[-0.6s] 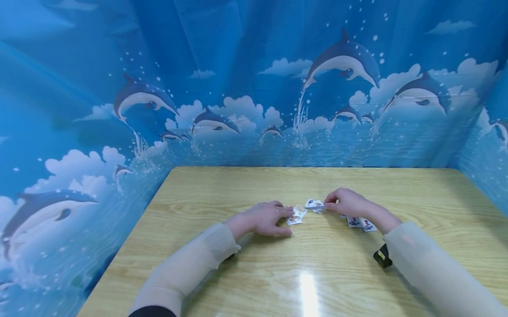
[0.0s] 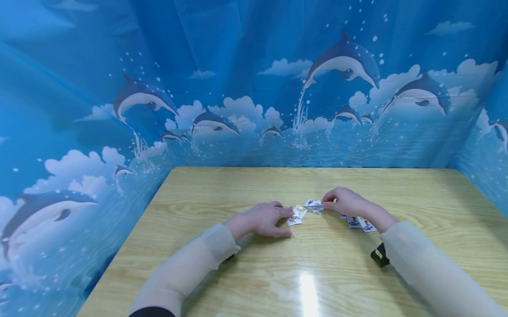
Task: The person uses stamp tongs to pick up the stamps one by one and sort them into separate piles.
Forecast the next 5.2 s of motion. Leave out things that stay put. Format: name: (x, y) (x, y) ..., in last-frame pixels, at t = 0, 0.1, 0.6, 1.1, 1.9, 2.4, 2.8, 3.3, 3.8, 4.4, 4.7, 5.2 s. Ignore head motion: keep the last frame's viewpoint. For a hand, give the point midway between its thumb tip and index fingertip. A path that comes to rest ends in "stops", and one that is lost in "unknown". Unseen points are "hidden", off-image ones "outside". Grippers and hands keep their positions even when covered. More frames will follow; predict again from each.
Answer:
metal stamp tongs: (316, 205) (316, 205) (315, 208) (316, 204) (346, 198) (376, 208) (377, 217) (365, 215) (362, 212) (360, 209) (361, 206) (351, 206)
tall white cartoon stamp: (300, 211) (300, 211) (300, 212) (301, 212) (324, 205) (350, 215) (355, 226) (348, 226) stops
right hand: (321, 206) (321, 206) (321, 208) (323, 204) (352, 199) (382, 209) (384, 216) (371, 213) (368, 209) (366, 207) (368, 205) (356, 207)

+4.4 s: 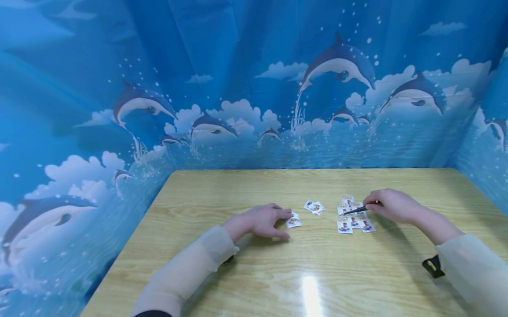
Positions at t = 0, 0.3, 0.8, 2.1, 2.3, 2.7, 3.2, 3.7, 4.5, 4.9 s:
metal stamp tongs: (359, 210) (359, 206) (349, 206) (335, 203) (335, 203) (338, 207) (333, 206) (329, 200) (330, 202) (330, 205)
right hand: (365, 207) (366, 205) (354, 207) (341, 204) (341, 204) (343, 208) (338, 206) (334, 198) (335, 201) (334, 205)

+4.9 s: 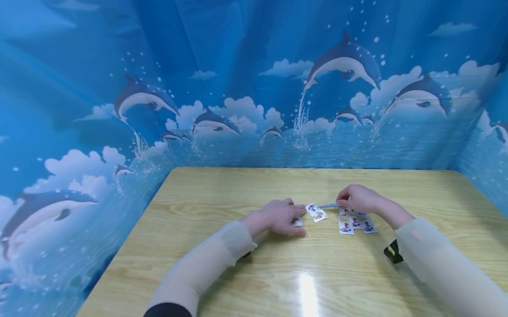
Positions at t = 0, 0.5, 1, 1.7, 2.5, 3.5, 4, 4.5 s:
metal stamp tongs: (332, 205) (332, 206) (331, 199) (336, 196) (331, 227) (339, 242) (343, 235) (342, 227)
tall white cartoon stamp: (316, 212) (319, 210) (319, 208) (321, 202) (318, 238) stops
left hand: (307, 221) (310, 219) (310, 219) (307, 219) (305, 241) (308, 245) (307, 256) (309, 252)
right hand: (336, 205) (336, 204) (335, 198) (341, 195) (336, 225) (345, 243) (348, 235) (349, 228)

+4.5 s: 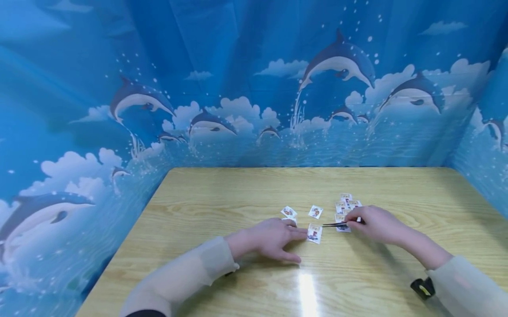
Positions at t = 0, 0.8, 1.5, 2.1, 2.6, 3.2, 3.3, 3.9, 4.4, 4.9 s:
metal stamp tongs: (339, 225) (333, 224) (336, 230) (332, 225) (335, 223) (352, 223) (356, 224) (375, 224) (373, 223) (377, 219)
tall white cartoon stamp: (314, 233) (315, 234) (315, 234) (315, 232) (317, 230) (332, 231) (336, 232) (357, 233) stops
right hand: (345, 226) (340, 224) (345, 231) (340, 227) (343, 224) (359, 224) (363, 224) (383, 224) (380, 222) (383, 219)

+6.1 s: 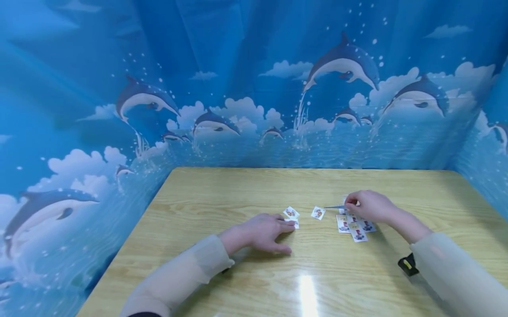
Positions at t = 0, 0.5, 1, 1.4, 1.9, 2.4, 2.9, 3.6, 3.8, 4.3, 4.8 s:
metal stamp tongs: (340, 207) (337, 211) (331, 211) (321, 217) (314, 222) (308, 220) (314, 223) (307, 222) (306, 220) (317, 222) (317, 223)
left hand: (293, 240) (294, 239) (292, 237) (288, 236) (288, 237) (287, 240) (284, 236) (289, 245) (291, 249) (288, 236) (289, 241)
right hand: (344, 208) (342, 212) (337, 212) (326, 217) (317, 222) (314, 221) (319, 223) (311, 221) (312, 220) (323, 223) (322, 224)

